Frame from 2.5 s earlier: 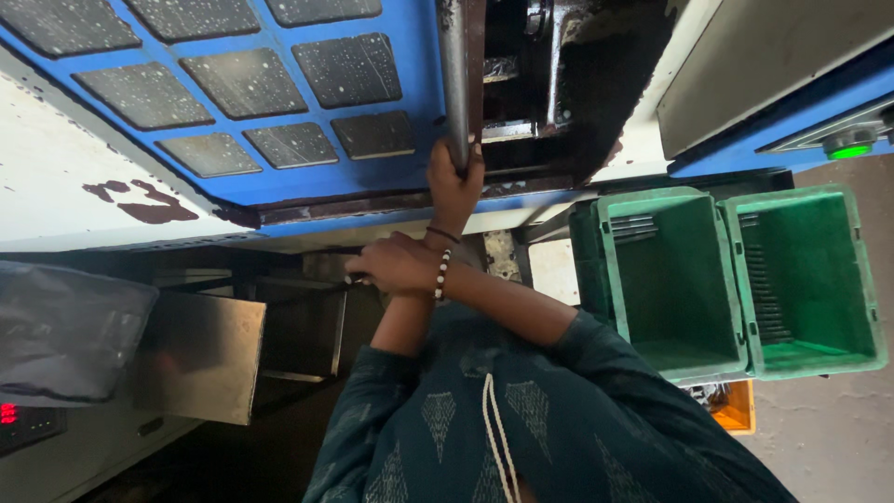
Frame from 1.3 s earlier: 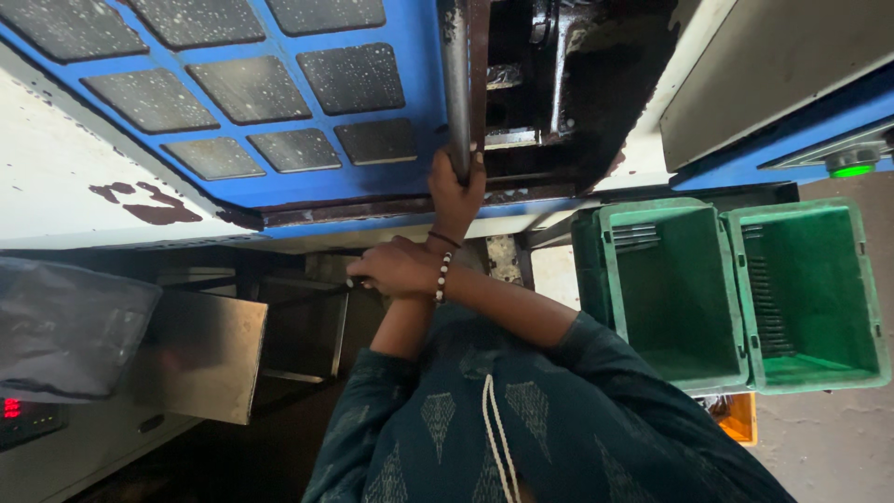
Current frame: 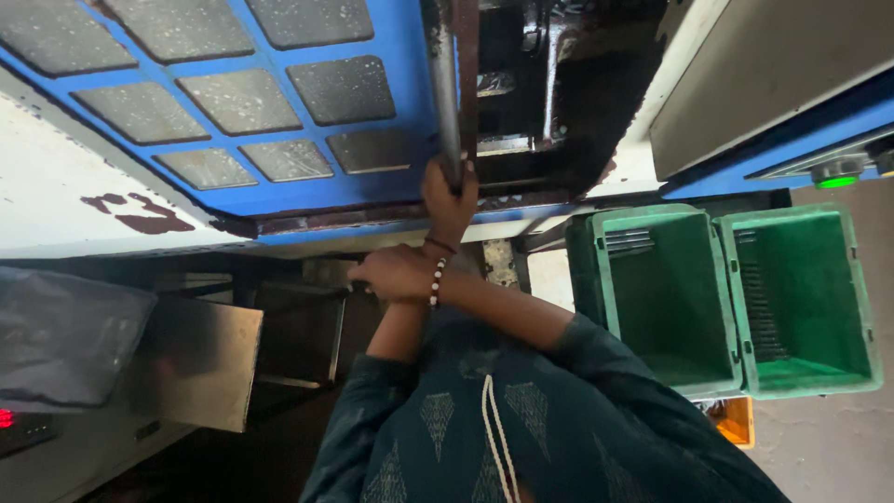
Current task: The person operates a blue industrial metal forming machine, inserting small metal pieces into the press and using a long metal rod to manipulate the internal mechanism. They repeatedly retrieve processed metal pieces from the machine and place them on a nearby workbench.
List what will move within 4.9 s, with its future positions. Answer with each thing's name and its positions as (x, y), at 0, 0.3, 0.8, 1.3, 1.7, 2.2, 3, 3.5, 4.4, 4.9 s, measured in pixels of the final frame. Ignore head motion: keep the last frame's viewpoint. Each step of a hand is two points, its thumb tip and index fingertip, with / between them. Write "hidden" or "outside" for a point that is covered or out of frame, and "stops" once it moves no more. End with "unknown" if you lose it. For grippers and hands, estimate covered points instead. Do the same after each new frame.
blue sliding machine door with gray window panes: (258, 105) (253, 104) (273, 100) (303, 99) (335, 92) (348, 83) (307, 86) (285, 95) (205, 107) (182, 116)
short steel rod: (353, 286) (364, 277) hidden hidden hidden hidden hidden hidden hidden (373, 271)
left hand: (469, 165)/(457, 158) (467, 167)/(453, 162) (483, 170)/(470, 165) (519, 163)/(507, 155) (549, 158)/(535, 150) (556, 171)/(537, 148) (507, 176)/(495, 152) (491, 179)/(478, 160) (428, 167)/(423, 171) (373, 176)/(370, 187)
right hand: (372, 292)/(360, 281) (379, 281)/(357, 267) (387, 268)/(372, 250) (396, 250)/(385, 232) (414, 242)/(406, 229) (392, 255)/(383, 236) (357, 274)/(350, 255) (327, 278)/(328, 254) (306, 224)/(297, 241) (398, 201)/(382, 203)

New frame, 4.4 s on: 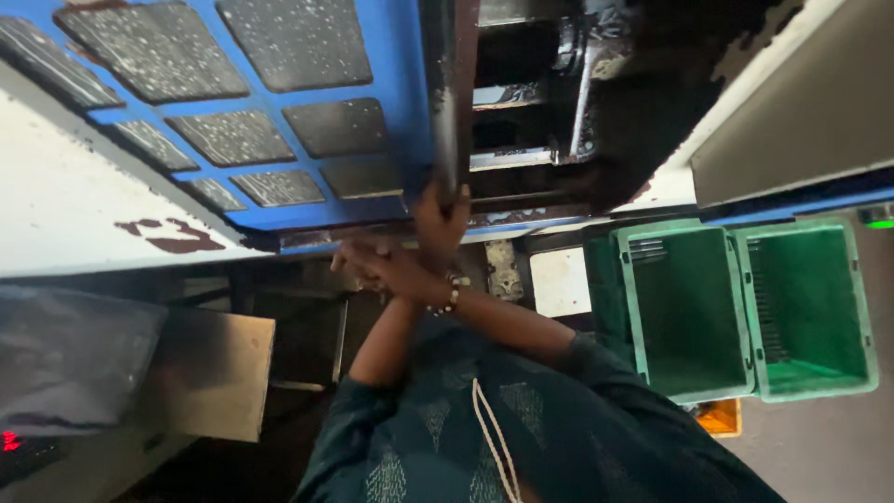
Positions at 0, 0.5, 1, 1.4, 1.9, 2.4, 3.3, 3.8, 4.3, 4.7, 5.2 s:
blue sliding machine door with gray window panes: (244, 133) (215, 142) (209, 143) (199, 143) (203, 141) (205, 145) (208, 148) (197, 148) (209, 154) (234, 148) (383, 218)
short steel rod: hidden (423, 301) (410, 174) (391, 141) (369, 103) (384, 115) (374, 107) (368, 103) hidden hidden hidden
short steel rod: hidden hidden hidden hidden (372, 74) (376, 77) hidden hidden (372, 106) (472, 170) (837, 262)
left hand: (465, 191)/(458, 194) (411, 201)/(406, 210) (363, 198)/(356, 220) (341, 199)/(339, 215) (346, 203)/(344, 218) (344, 206)/(344, 225) (349, 214)/(350, 231) (353, 215)/(351, 223) (348, 218)/(350, 229) (402, 198)/(395, 199) (471, 317)/(450, 269)
right hand: (349, 251)/(338, 268) (446, 231)/(431, 233) (406, 104)/(389, 109) (356, 72)/(341, 74) (388, 61)/(367, 62) (402, 43)/(381, 71) (335, 139)/(351, 105) (388, 91)/(342, 94) (356, 116)/(372, 91) (474, 111)/(460, 93) (840, 261)/(893, 242)

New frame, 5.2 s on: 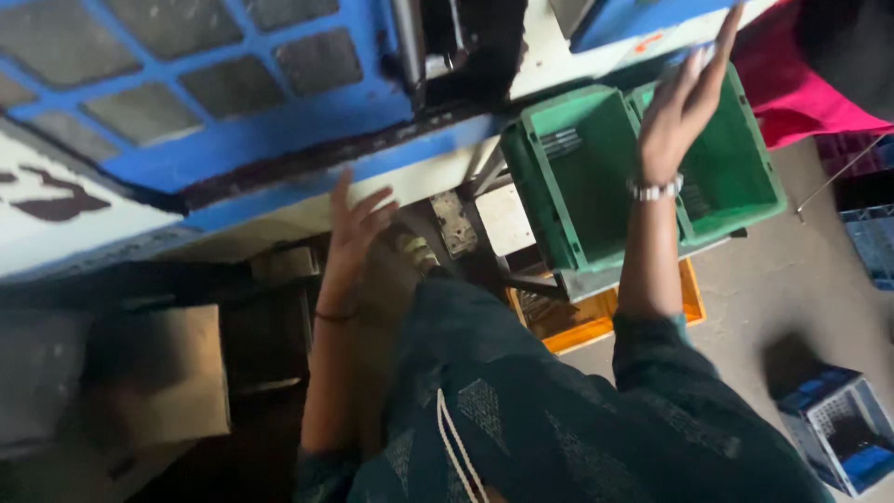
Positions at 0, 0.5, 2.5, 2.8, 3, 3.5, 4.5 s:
short steel rod: (694, 59) (660, 42) hidden outside outside outside outside
left hand: (379, 211)/(350, 173) (286, 462)/(287, 440) outside outside outside outside outside
right hand: (695, 54)/(735, 22) (649, 51)/(675, 30) unknown

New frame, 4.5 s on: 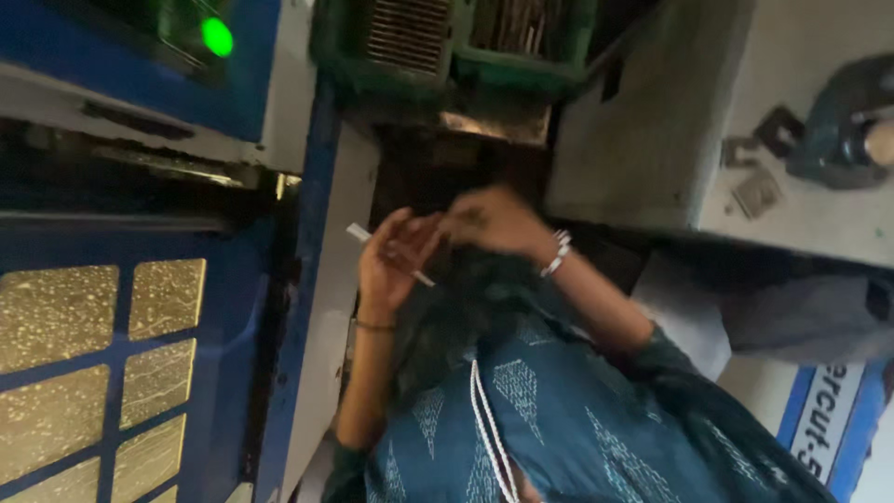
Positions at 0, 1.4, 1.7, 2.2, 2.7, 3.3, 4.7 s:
blue sliding machine door with yellowish window panes: (112, 356) (105, 418) (109, 424) (158, 449) outside outside outside
short steel rod: (390, 254) hidden hidden (191, 350) (175, 469) (199, 473) (205, 473)
short steel rod: hidden (375, 191) (355, 222) (316, 293) (186, 320) (111, 340) (70, 382)
left hand: (382, 227)/(404, 213) (230, 159)/(217, 149) (221, 198)/(225, 192) (194, 337)/(159, 333) (160, 448)/(144, 444) (182, 451)/(172, 451) (185, 450)/(176, 452)
right hand: (455, 220)/(458, 209) (379, 179)/(363, 178) (354, 205)/(341, 204) (296, 273)/(281, 269) (143, 308)/(151, 319) (79, 291)/(87, 318) (123, 396)/(70, 355)

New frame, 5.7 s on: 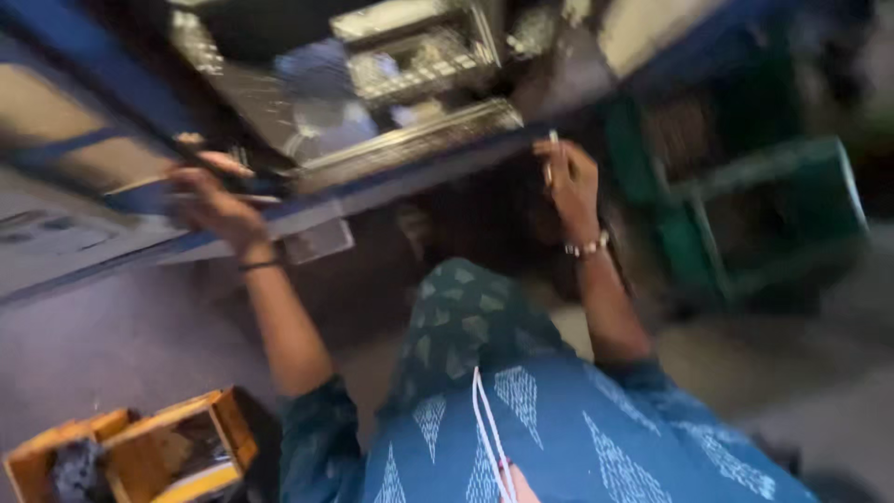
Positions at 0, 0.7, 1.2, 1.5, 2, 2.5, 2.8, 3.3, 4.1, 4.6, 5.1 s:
blue sliding machine door with yellowish window panes: (84, 140) (226, 217) (401, 88) outside (866, 488) stops
short steel rod: hidden (198, 169) (337, 126) (433, 96) (524, 194) (730, 434) (694, 452) (701, 423) (721, 470) (713, 461) (717, 486)
short steel rod: (550, 156) (671, 205) (666, 222) (639, 243) (578, 357) (611, 450) (651, 475) (680, 466) (715, 502) (704, 494) outside
square slotted metal snap gauge: (741, 473) (741, 473) (741, 473) (741, 473) (741, 473) (741, 473) (734, 467) (714, 455) (735, 501) (725, 496) outside
left hand: (192, 172)/(211, 166) (131, 144)/(156, 133) (297, 98)/(269, 97) (449, 80)/(412, 55) (548, 173)/(552, 158) (711, 443)/(768, 425) (684, 442)/(745, 449) (702, 446)/(730, 396) (741, 495)/(757, 457) (724, 486)/(754, 461) outside/(756, 472)
right hand: (549, 143)/(537, 140) (679, 207)/(654, 206) (663, 224)/(656, 223) (638, 245)/(631, 239) (593, 348)/(571, 347) (618, 450)/(602, 446) (656, 480)/(642, 470) (689, 468)/(675, 459) outside/(700, 492) outside/(687, 492) outside

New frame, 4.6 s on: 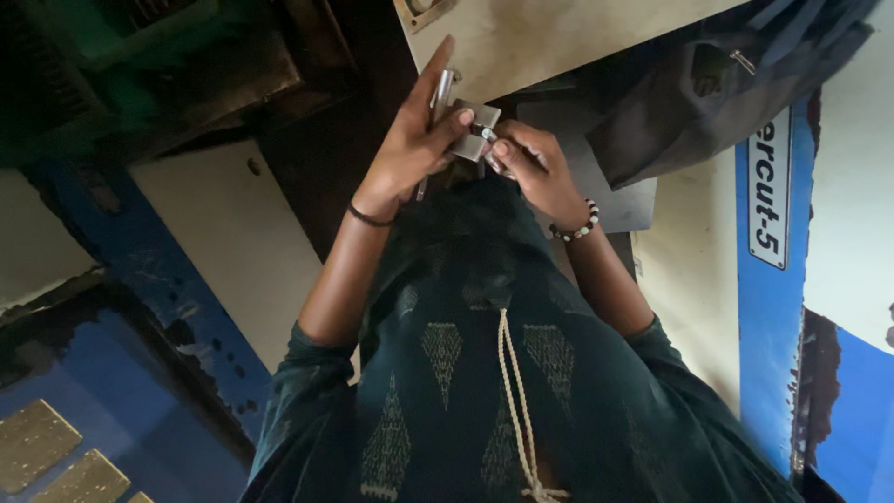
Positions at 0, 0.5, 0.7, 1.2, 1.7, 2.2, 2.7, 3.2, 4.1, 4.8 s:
short steel rod: (434, 129) (466, 132) (435, 120) (460, 130) (475, 106) (470, 108) (456, 14) (441, 139) (558, 428) outside
short steel rod: (489, 137) (518, 149) (559, 155) (510, 146) (512, 151) (503, 161) (572, 157) (518, 246) (549, 447) outside
square slotted metal snap gauge: (474, 130) (506, 139) (472, 118) (496, 135) (504, 138) (498, 144) (482, 39) (474, 46) hidden hidden
left hand: (470, 116)/(449, 39) (499, 116)/(468, 37) (475, 94)/(436, 22) (496, 118)/(481, 40) (508, 126)/(515, 61) (508, 126)/(498, 41) (468, 24)/outside (446, 147)/(443, 113) (569, 433)/(591, 423) outside/(676, 502)
right hand: (500, 143)/(490, 153) (509, 161)/(502, 164) (526, 145)/(532, 170) (520, 145)/(496, 138) (524, 155)/(508, 149) (491, 175)/(495, 161) (551, 150)/(564, 173) (510, 250)/(510, 239) (546, 438)/(542, 424) outside/(611, 495)

